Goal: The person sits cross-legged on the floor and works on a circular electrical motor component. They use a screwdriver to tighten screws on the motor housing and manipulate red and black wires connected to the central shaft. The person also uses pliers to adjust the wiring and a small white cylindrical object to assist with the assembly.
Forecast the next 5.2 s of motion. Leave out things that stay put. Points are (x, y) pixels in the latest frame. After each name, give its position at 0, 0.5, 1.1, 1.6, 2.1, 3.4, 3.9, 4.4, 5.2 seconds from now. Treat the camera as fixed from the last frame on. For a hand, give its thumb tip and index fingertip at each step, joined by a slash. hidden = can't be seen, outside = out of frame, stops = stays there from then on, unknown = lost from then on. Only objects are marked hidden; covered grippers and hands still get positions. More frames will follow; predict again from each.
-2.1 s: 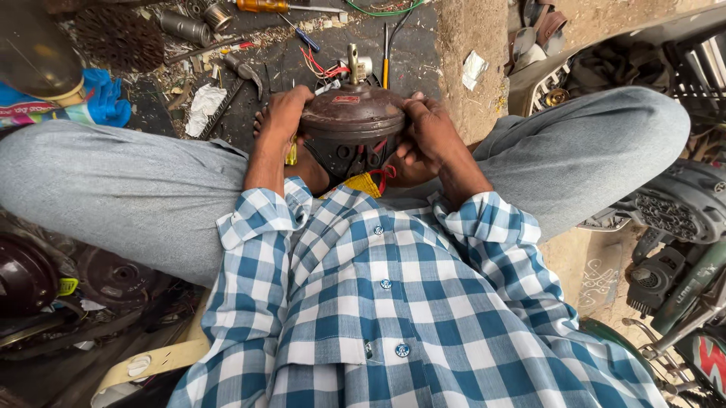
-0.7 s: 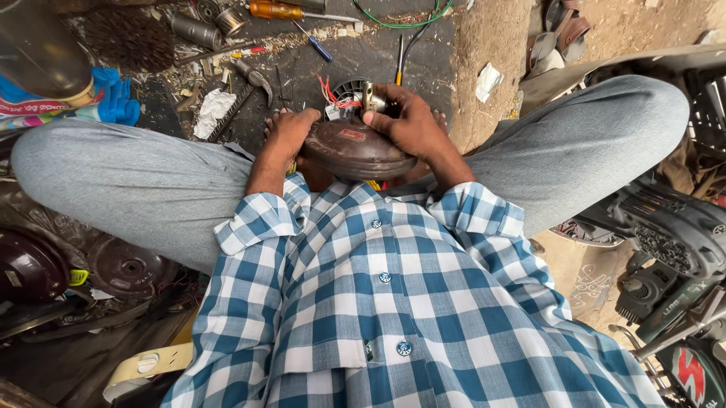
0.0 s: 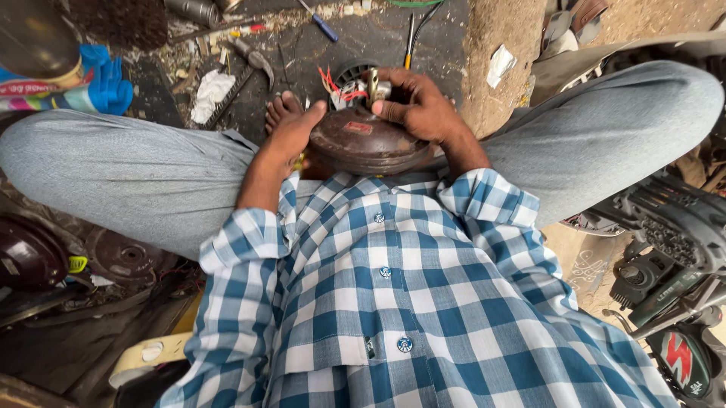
round brown fan motor: (368, 137) (355, 100) (369, 84) (367, 76) stops
small yellow screwdriver: (299, 162) (308, 141) (298, 102) (349, 144) (326, 89) (260, 118) stops
thin black wire lead: hidden hidden hidden (360, 139) (383, 114) (294, 28) (279, 73) (280, 61) (279, 49)
green wire: (415, 3) (415, 3) hidden hidden hidden outside outside outside outside
left hand: (313, 114)/(301, 106) (311, 101)/(308, 84) (310, 107)/(307, 102) (359, 146)/(348, 147) (338, 91)/(329, 88) (297, 35)/(291, 34) (275, 62)/(277, 61) (278, 56)/(280, 57) (280, 59)/(277, 55)
right hand: (375, 109)/(369, 78) (364, 124)/(360, 84) (386, 124)/(395, 81) (363, 134)/(361, 135) (402, 127)/(405, 124) outside outside outside outside

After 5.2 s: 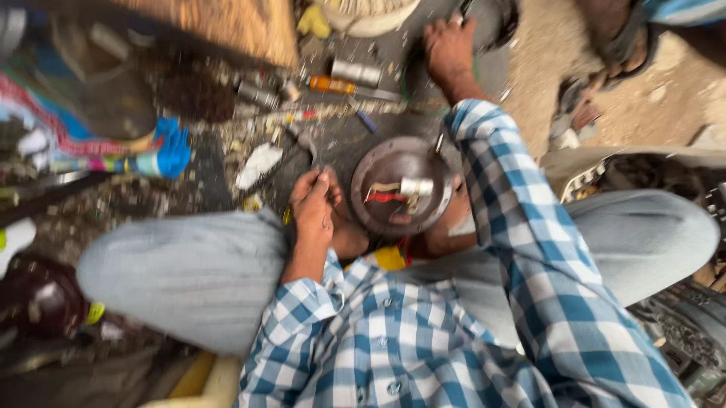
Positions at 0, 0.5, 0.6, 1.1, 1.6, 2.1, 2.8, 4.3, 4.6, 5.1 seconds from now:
thin black wire lead: (322, 170) (347, 229) (334, 225) (382, 234) (403, 246) (377, 258) (355, 237) (357, 247) stops
thin black wire lead: hidden hidden hidden (411, 237) (414, 247) (389, 262) (404, 264) (396, 240) (385, 239) (388, 235)
left hand: (322, 179)/(320, 174) (346, 235)/(345, 232) (337, 232)/(341, 229) (377, 241)/(374, 231) (401, 252)/(396, 248) (363, 255)/(360, 251) (362, 248)/(369, 237) (349, 251)/(346, 246) (356, 257)/(353, 254) (355, 256)/(351, 252)
right hand: (429, 42)/(429, 31) (410, 169)/(415, 169) (402, 213)/(401, 200) (418, 249)/(416, 241) (415, 252)/(418, 245) (395, 262)/(398, 257) (398, 268)/(401, 253) (399, 252)/(391, 239) stops

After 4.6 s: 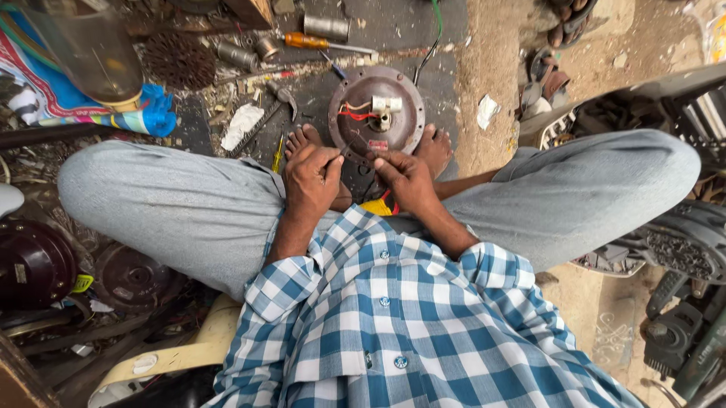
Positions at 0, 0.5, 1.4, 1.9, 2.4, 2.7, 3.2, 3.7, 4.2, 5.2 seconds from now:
thin black wire lead: (344, 148) (343, 147) (336, 143) (330, 139) (329, 139) (328, 140) (329, 140) (328, 139) (328, 140) (349, 120)
thin black wire lead: (369, 151) (371, 147) (375, 143) (365, 145) (365, 151) (366, 148) (361, 153) (355, 155) (356, 153) (441, 161)
left hand: (339, 160)/(335, 156) (338, 159)/(333, 154) (332, 156)/(328, 153) (326, 150)/(322, 150) (325, 150)/(322, 149) (325, 150)/(321, 149) (326, 151)/(322, 152) (324, 150)/(321, 149) (325, 151)/(321, 151) (347, 134)/(345, 127)
right hand: (376, 166)/(369, 159) (380, 163)/(374, 159) (381, 160)/(375, 156) (371, 162)/(370, 164) (372, 167)/(373, 169) (374, 163)/(374, 167) (370, 166)/(372, 168) (364, 169)/(358, 173) (363, 168)/(356, 173) (443, 165)/(443, 162)

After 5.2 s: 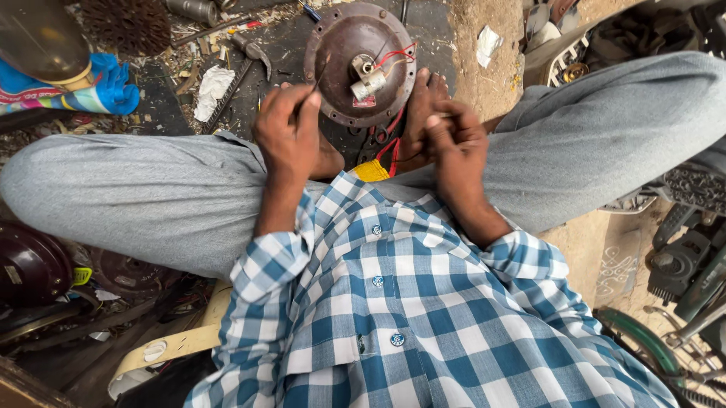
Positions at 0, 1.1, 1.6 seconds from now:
round brown fan motor: (361, 65) (378, 66) (367, 64)
thin black wire lead: (429, 116) (424, 82) (433, 81)
left hand: (318, 96)/(315, 89) (373, 27)/(379, 17) (319, 27)/(319, 17)
right hand: (431, 120)/(431, 116) (429, 100)/(429, 101) (436, 99)/(435, 100)

